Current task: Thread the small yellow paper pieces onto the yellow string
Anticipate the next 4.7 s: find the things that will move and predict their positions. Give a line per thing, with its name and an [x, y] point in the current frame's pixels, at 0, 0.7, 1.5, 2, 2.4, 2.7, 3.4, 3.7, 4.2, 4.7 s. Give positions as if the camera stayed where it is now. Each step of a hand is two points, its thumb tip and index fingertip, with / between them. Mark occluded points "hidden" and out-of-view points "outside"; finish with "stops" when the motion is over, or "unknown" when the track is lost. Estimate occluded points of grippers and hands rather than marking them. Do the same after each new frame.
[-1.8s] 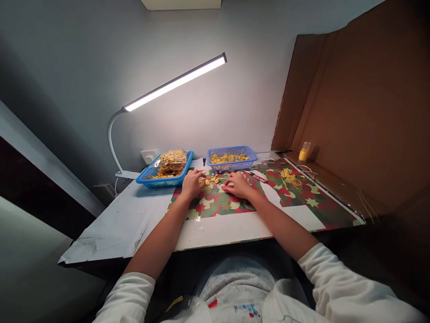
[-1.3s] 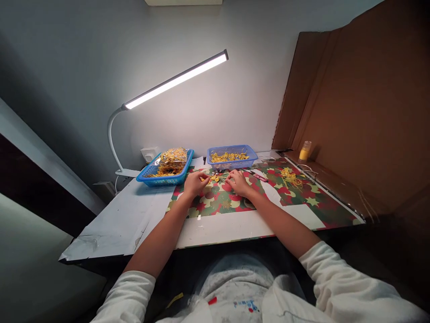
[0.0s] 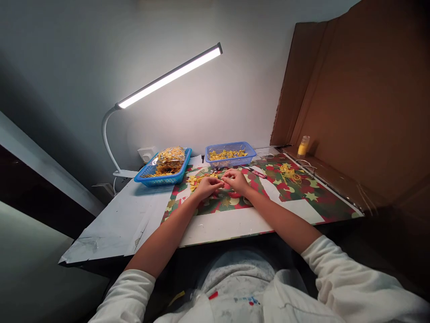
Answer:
left hand: [225, 185]/[223, 188] [217, 174]/[219, 175] [222, 179]/[221, 182] [223, 181]/[221, 185] [223, 182]/[220, 186] [223, 181]/[220, 185] [220, 180]/[218, 185] [219, 178]/[217, 183] [220, 180]/[218, 185] [220, 183]/[218, 187]

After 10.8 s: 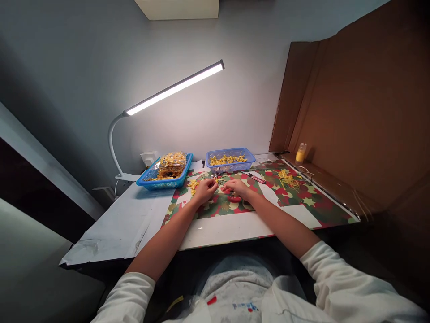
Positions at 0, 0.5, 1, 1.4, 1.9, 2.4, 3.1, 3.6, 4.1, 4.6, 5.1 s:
red-handled thread snips: [257, 178] [257, 178] [257, 178] [257, 178] [257, 178] [257, 178] [257, 178] [257, 178] [257, 178] [257, 178] [245, 173]
left hand: [217, 185]/[214, 189] [216, 184]/[213, 188] [216, 183]/[216, 187] [224, 185]/[225, 190] [224, 184]/[220, 191] [221, 182]/[218, 187] [221, 182]/[218, 188] [221, 183]/[219, 189] [221, 184]/[219, 190] [219, 185]/[215, 190] [217, 182]/[212, 187]
right hand: [223, 187]/[223, 190] [224, 187]/[223, 190] [225, 186]/[225, 190] [224, 187]/[224, 191] [223, 186]/[224, 189] [225, 186]/[224, 184] [225, 185]/[225, 187] [224, 187]/[224, 186] [225, 186]/[227, 188] [226, 185]/[228, 188] [240, 174]/[241, 173]

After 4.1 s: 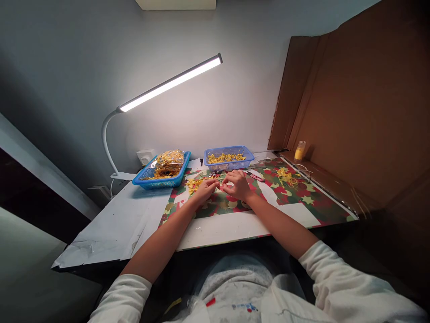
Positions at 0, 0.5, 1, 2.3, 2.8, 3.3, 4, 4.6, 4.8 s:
red-handled thread snips: [255, 176] [255, 176] [244, 171] [222, 177] [222, 176] [222, 177] [222, 177] [221, 177] [225, 177]
yellow string with paper pieces: [220, 183] [219, 183] [215, 179] stops
left hand: [219, 183]/[217, 189] [217, 184]/[213, 189] [215, 180]/[211, 185] [211, 175]/[211, 181] [214, 177]/[214, 183] unknown
right hand: [224, 185]/[225, 187] [225, 184]/[227, 186] [239, 173]/[240, 172] [223, 172]/[224, 185] [223, 173]/[225, 184] [223, 173]/[226, 184] [223, 174]/[225, 185] [222, 174]/[225, 185] [227, 172]/[227, 181]

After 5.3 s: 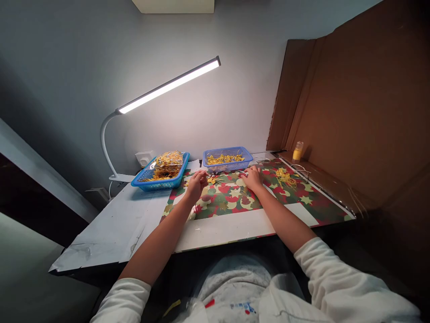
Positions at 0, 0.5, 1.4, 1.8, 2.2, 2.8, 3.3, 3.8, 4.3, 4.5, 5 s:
yellow string with paper pieces: [208, 178] [222, 184] [202, 179] [196, 189] [198, 187] [211, 181] [216, 186] [221, 188] [220, 185] stops
left hand: [206, 171]/[205, 177] [221, 184]/[215, 189] [202, 180]/[204, 180] [194, 193]/[193, 190] [196, 192]/[195, 187] [213, 184]/[205, 183] [221, 193]/[212, 189] [222, 193]/[220, 190] [220, 190]/[220, 182] [220, 191]/[220, 182] [219, 187]/[218, 184]
right hand: [239, 176]/[243, 176] [229, 174]/[230, 174] [257, 160]/[258, 165] [257, 157]/[256, 161] [269, 155]/[268, 159] [222, 185]/[223, 187] [219, 187]/[219, 189] [221, 184]/[222, 185] stops

